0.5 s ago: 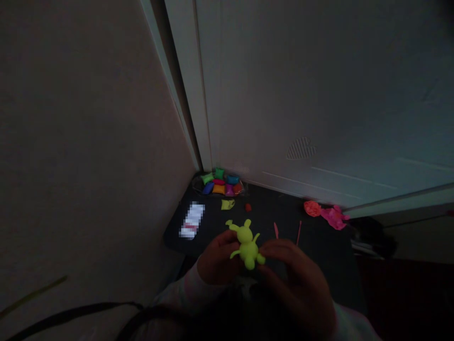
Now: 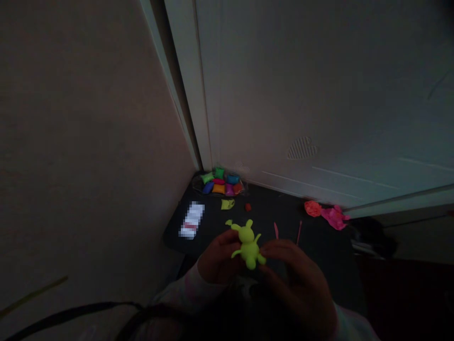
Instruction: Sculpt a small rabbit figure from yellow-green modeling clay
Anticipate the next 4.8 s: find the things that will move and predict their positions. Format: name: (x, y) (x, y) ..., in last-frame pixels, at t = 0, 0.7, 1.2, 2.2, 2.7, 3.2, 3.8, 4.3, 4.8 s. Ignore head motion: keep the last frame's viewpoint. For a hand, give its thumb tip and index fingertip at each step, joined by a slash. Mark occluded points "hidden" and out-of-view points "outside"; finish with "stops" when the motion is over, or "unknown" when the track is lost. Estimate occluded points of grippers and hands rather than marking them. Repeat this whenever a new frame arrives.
yellow-green clay rabbit figure: (249, 250) (251, 246) (248, 246) (258, 259) (259, 264) (252, 255) (253, 268) (250, 277) (245, 286)
left hand: (241, 245)/(247, 237) (243, 242)/(248, 234) (240, 245)/(250, 235) (249, 252)/(256, 245) (250, 256)/(255, 250) (249, 263)/(246, 241) (250, 278)/(242, 255) (247, 287)/(239, 264) (247, 294)/(242, 274)
right hand: (262, 267)/(260, 257) (262, 261)/(259, 252) (265, 273)/(265, 253) (272, 281)/(270, 275) (273, 285)/(271, 281) (279, 282)/(281, 261) (288, 291)/(278, 253) (279, 288)/(272, 255) (261, 286)/(257, 280)

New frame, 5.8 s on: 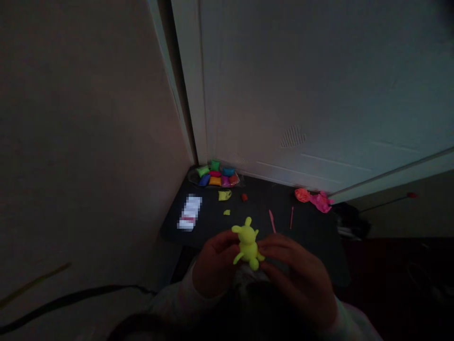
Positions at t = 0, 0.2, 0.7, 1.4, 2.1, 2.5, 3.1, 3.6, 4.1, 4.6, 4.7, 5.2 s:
yellow-green clay rabbit figure: (248, 247) (246, 249) (253, 250) (265, 254) (256, 235) (256, 236) (257, 239) (252, 242) (253, 247) (258, 247) (258, 246) (253, 238)
left hand: (244, 247)/(246, 240) (246, 255)/(246, 242) (245, 250)/(248, 238) (260, 256)/(260, 244) (251, 239)/(246, 229) (253, 240)/(248, 229) (253, 247)/(247, 234) (247, 240)/(243, 229) (245, 245)/(246, 235) (249, 243)/(249, 234) (250, 242)/(251, 233) (244, 230)/(248, 225)
right hand: (262, 266)/(257, 257) (261, 264)/(255, 256) (268, 262)/(262, 255) (278, 263)/(276, 257) (274, 255)/(273, 248) (270, 253)/(268, 247) (266, 256)/(266, 250) (265, 259)/(267, 242) (265, 262)/(264, 255) (276, 267)/(276, 260) (274, 265)/(273, 260) (270, 253)/(264, 226)

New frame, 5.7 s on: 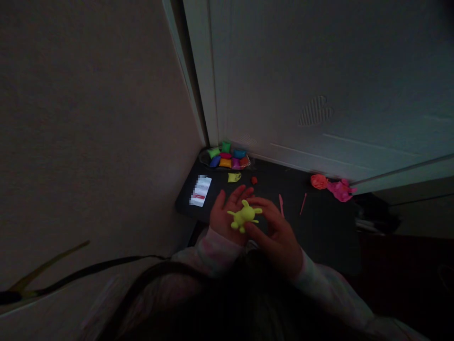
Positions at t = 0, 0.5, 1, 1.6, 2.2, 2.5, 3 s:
yellow-green clay rabbit figure: (242, 217) (247, 214) (266, 213) (268, 212) (266, 212) (263, 210) (252, 203)
left hand: (226, 189)/(244, 188) (227, 186)/(251, 185) (255, 213)/(260, 207) (266, 226)/(265, 204) (264, 223)/(264, 203) (256, 218)/(256, 199) (246, 208)/(246, 198)
right hand: (247, 224)/(244, 214) (250, 221)/(248, 213) (271, 219)/(267, 208) (280, 230)/(286, 227) (281, 230)/(287, 218) (283, 221)/(287, 206) (282, 210)/(284, 209)

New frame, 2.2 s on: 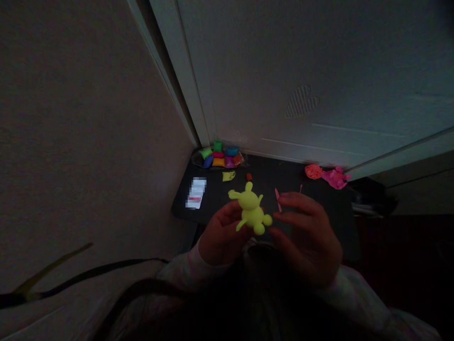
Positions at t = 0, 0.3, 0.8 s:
yellow-green clay rabbit figure: (253, 213) (250, 211) (241, 204)
left hand: (250, 225)/(251, 204) (243, 220)/(243, 201) (235, 210)/(235, 200)
right hand: (271, 230)/(274, 218) (273, 220)/(276, 205) (280, 204)/(281, 203)

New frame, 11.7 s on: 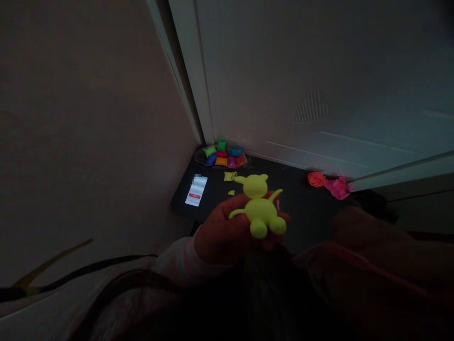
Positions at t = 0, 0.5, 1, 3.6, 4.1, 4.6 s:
yellow-green clay rabbit figure: (260, 209) (255, 204) (227, 209) (240, 193) (238, 193) (245, 203)
left hand: (247, 217)/(271, 196) (247, 205)/(256, 193) (224, 209)/(226, 203) (236, 194)/(241, 190) (234, 194)/(240, 189) (241, 205)/(248, 202)

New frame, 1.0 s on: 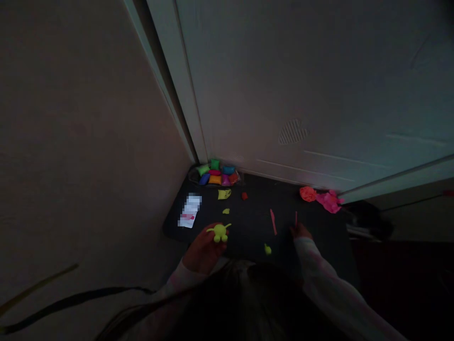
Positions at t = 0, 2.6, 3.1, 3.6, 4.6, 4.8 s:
yellow-green clay rabbit figure: (220, 232) (234, 214) (232, 213) (239, 224) (231, 222) (233, 222)
yellow-green clay rabbit head: (268, 250) (268, 250) (268, 250) (268, 250) (348, 283) (368, 291)
left hand: (217, 232)/(219, 226) (230, 215)/(234, 210) (227, 214)/(233, 209) (235, 226)/(241, 223) (227, 225)/(229, 221) (228, 224)/(231, 221)

